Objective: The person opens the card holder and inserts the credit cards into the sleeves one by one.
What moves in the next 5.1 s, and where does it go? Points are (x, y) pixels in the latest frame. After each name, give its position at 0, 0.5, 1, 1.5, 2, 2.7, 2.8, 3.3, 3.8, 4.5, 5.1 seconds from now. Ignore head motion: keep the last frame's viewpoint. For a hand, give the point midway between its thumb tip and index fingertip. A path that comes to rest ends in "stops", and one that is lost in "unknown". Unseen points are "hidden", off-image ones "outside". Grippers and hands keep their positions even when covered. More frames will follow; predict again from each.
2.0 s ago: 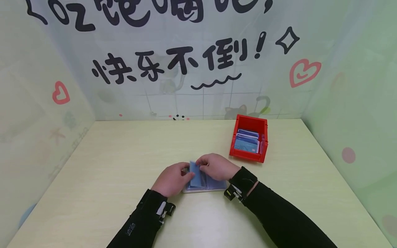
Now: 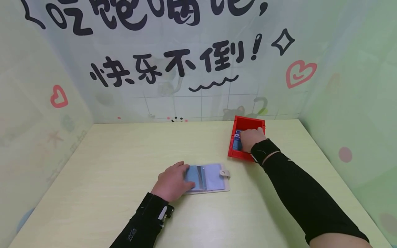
teal credit card: (237, 145) (237, 145) (237, 145) (237, 143) (240, 139) (213, 162) (211, 165) (206, 172) (205, 173) (203, 175) (200, 175)
right hand: (239, 145) (239, 144) (239, 141) (239, 140) (240, 136) (214, 153) (211, 157) (205, 166) (204, 170) (201, 174) (198, 175)

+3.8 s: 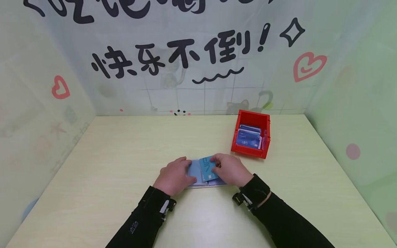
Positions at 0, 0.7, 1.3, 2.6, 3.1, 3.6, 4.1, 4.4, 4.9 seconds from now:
teal credit card: (209, 168) (206, 170) (203, 170) (199, 171) stops
right hand: (207, 164) (203, 169) (200, 170) (200, 175) (201, 172) (228, 142) (249, 129) (245, 134) (242, 140)

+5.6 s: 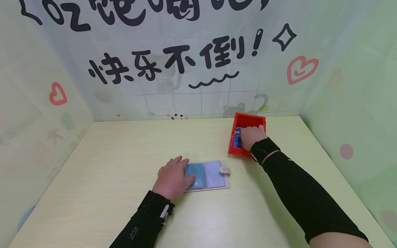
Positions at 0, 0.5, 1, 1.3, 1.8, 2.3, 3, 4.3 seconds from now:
blue credit card: (238, 141) (238, 141) (238, 141) (237, 140) (238, 139) (244, 133) (219, 150) (201, 166)
right hand: (240, 140) (240, 140) (240, 139) (240, 138) (241, 137) (243, 132) (219, 145) (211, 161)

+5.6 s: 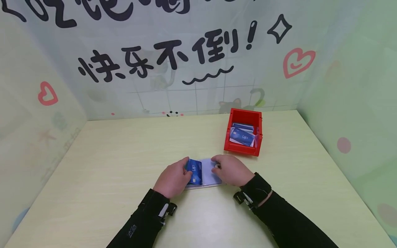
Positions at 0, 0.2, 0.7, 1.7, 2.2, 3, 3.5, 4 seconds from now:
blue credit card: (194, 172) (195, 172) (199, 171) (202, 171) (204, 172) (207, 172) stops
left hand: (189, 163) (190, 163) (193, 164) (197, 164) (199, 166) (200, 169) stops

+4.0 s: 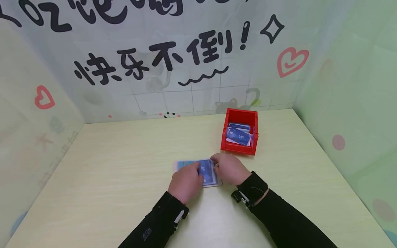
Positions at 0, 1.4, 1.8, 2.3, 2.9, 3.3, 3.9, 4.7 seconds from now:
blue credit card: (207, 172) (205, 172) (205, 172) (205, 172) (200, 172) (199, 171) (194, 171) (192, 172)
left hand: (199, 168) (182, 166) (182, 169) (183, 171) (182, 169) (183, 169) (186, 170) (181, 168)
right hand: (209, 163) (204, 168) (203, 169) (202, 163) (192, 156) (191, 157) (191, 161) (190, 167)

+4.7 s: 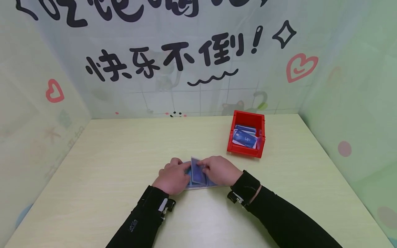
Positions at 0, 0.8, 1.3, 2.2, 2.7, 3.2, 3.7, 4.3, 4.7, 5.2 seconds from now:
blue credit card: (245, 139) (245, 139) (245, 139) (245, 139) (245, 139) (236, 136) (237, 136) (234, 132) (209, 161) (205, 172)
right hand: (197, 167) (196, 168) (217, 144) (240, 138) (240, 138) (240, 135) (240, 134) (238, 127) (214, 153) (211, 161)

